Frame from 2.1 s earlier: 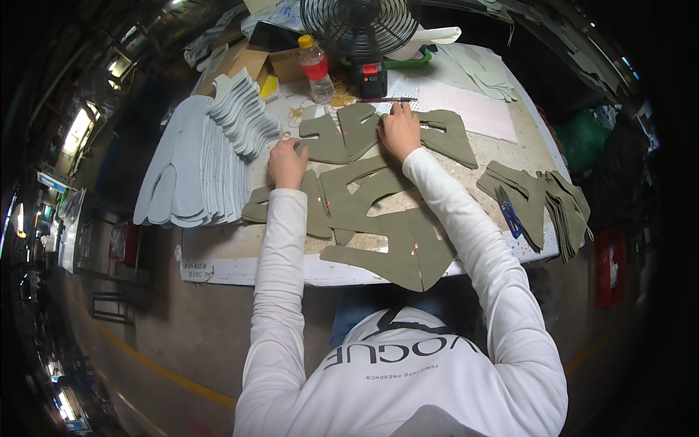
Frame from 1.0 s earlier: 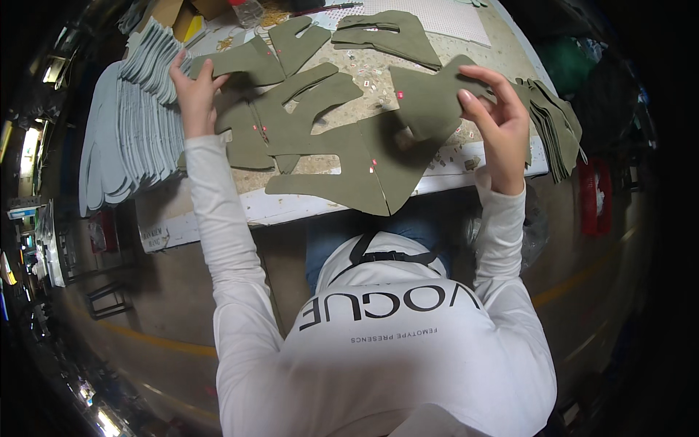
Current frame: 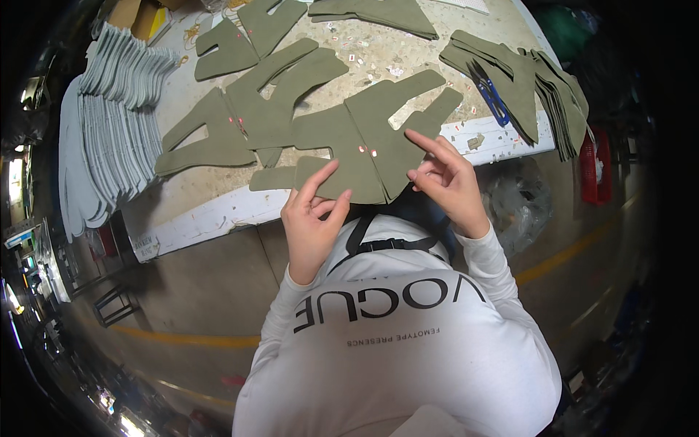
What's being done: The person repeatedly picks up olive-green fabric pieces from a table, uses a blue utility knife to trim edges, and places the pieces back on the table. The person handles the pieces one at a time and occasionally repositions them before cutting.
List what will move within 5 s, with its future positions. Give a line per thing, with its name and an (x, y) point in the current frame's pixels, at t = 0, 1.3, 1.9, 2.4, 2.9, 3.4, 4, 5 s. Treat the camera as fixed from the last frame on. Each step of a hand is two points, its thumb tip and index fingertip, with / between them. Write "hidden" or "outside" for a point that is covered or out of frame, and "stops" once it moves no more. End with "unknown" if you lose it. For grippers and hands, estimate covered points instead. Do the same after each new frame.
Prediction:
large olive forked fabric piece: (278, 178) (327, 170) (326, 179) (383, 170) (234, 202) (329, 169) (375, 116) (556, 82)
large olive forked fabric piece: (410, 115) (281, 178) (281, 174) (295, 175) (289, 202) (287, 193) (340, 166) (437, 82)
small olive notched fabric piece: (339, 153) hidden hidden (458, 137) (346, 155) (370, 152) hidden hidden
left hand: (347, 196)/(333, 163) (257, 194)/(255, 153) (252, 200)/(242, 170) (264, 198)/(255, 166) (258, 210)/(256, 192) (270, 197)/(265, 168) (312, 197)/(302, 163) (306, 176)/(301, 147)
right hand: (411, 178)/(408, 134) (394, 184)/(386, 143) (360, 166)/(360, 110) (470, 152)/(447, 85) (401, 179)/(365, 110) (404, 160)/(381, 123) (406, 139)/(375, 94) (475, 66)/(449, 24)

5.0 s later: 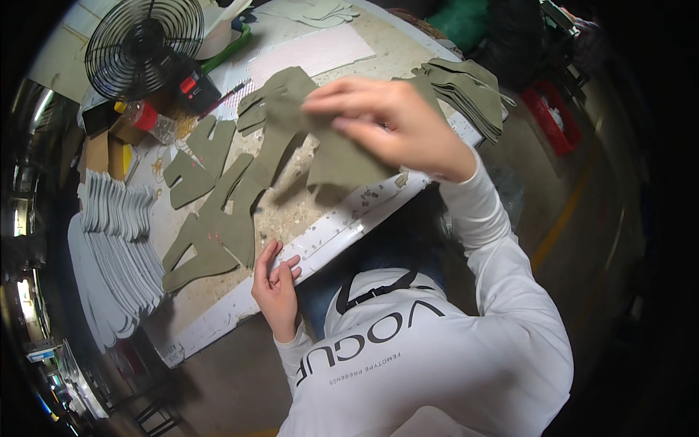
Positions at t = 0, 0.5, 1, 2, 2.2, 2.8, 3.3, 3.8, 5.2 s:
blue thread snips: (397, 134) (397, 134) (397, 134) (398, 150) (389, 147) (397, 148) stops
large olive forked fabric piece: (339, 142) (404, 109) (393, 108) (402, 106) stops
large olive forked fabric piece: (339, 153) (404, 114) (393, 114) hidden hidden hidden hidden hidden hidden
large olive forked fabric piece: (235, 213) (235, 213) (235, 213) (235, 213) (237, 210) (287, 210) (330, 198) stops
large olive forked fabric piece: hidden hidden hidden (196, 250) (196, 250) (196, 250) (196, 250) (199, 252) (253, 267)
left hand: (282, 264)/(270, 242) (281, 263)/(272, 243) (283, 265)/(276, 246) (235, 235)/(221, 233) (229, 230)/(215, 226) (303, 245)/(262, 212) (331, 241)/(301, 210) (211, 273)/(207, 266) (264, 298)/(271, 294)
right hand: (351, 129)/(315, 110) (439, 108)/(431, 93) (420, 105)/(412, 92) (399, 155)/(393, 141) (387, 171)/(379, 160) (333, 148)/(280, 173) (398, 108)/(366, 101) (322, 222)/(308, 181) (267, 266)/(256, 249)

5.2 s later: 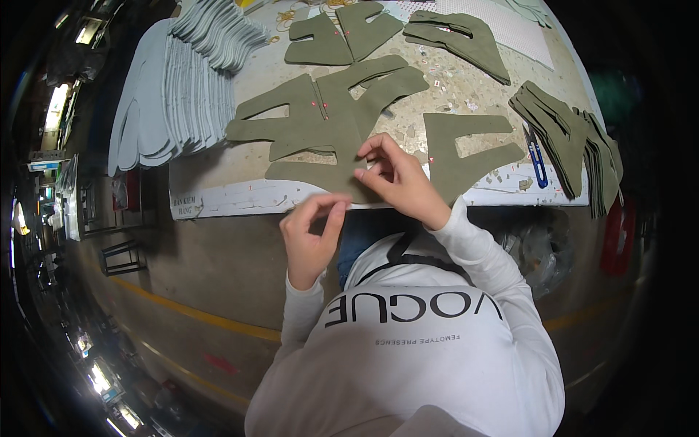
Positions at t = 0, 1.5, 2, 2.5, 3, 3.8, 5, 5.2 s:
large olive forked fabric piece: (459, 151) (457, 158) (451, 163) stops
large olive forked fabric piece: (333, 164) (379, 159) (383, 163) stops
small olive notched fabric piece: (366, 28) (366, 28) (366, 28) (366, 28) (366, 28) (531, 99) (442, 160) (442, 161)
small olive notched fabric piece: (319, 43) (319, 43) (319, 43) (319, 43) (319, 43) (320, 41) (400, 162) (400, 163)
left hand: (341, 201)/(348, 201) (407, 218)/(422, 201) (406, 218)/(414, 198) (300, 54)/(282, 52) (301, 53)/(287, 50) (300, 47)/(287, 40) (390, 201)/(380, 172) (394, 206)/(381, 179)
right hand: (361, 172)/(359, 149) (449, 222)/(439, 198) (449, 220)/(446, 199) (425, 32)/(425, 26) (390, 29)/(397, 19) (551, 86)/(549, 74) (456, 202)/(461, 166) (452, 205)/(460, 167)

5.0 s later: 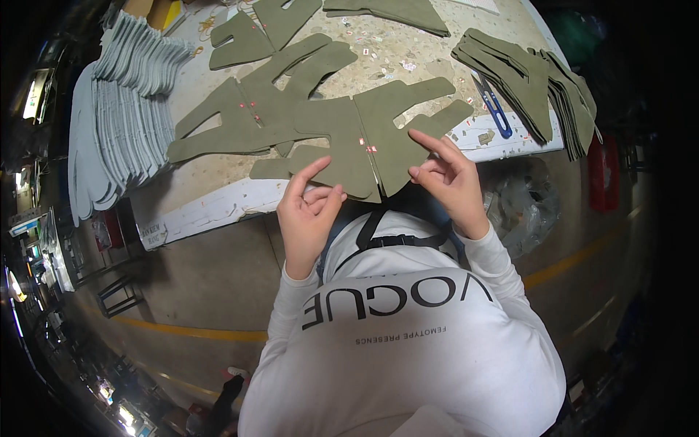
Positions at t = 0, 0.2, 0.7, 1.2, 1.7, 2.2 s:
large olive forked fabric piece: (421, 115) (421, 115) (421, 115) (402, 124) (310, 170) (312, 162)
large olive forked fabric piece: (284, 166) (284, 166) (284, 166) (284, 166) (352, 159) (372, 147)
left hand: (340, 186)/(324, 158) (346, 189)/(328, 165) (345, 196)/(333, 172) (334, 153)/(345, 134) (282, 183)/(285, 143) (288, 181)/(279, 146)
right hand: (412, 172)/(411, 133) (408, 176)/(409, 134) (413, 182)/(410, 142) (413, 187)/(405, 158) (396, 189)/(392, 185) (416, 167)/(397, 127)

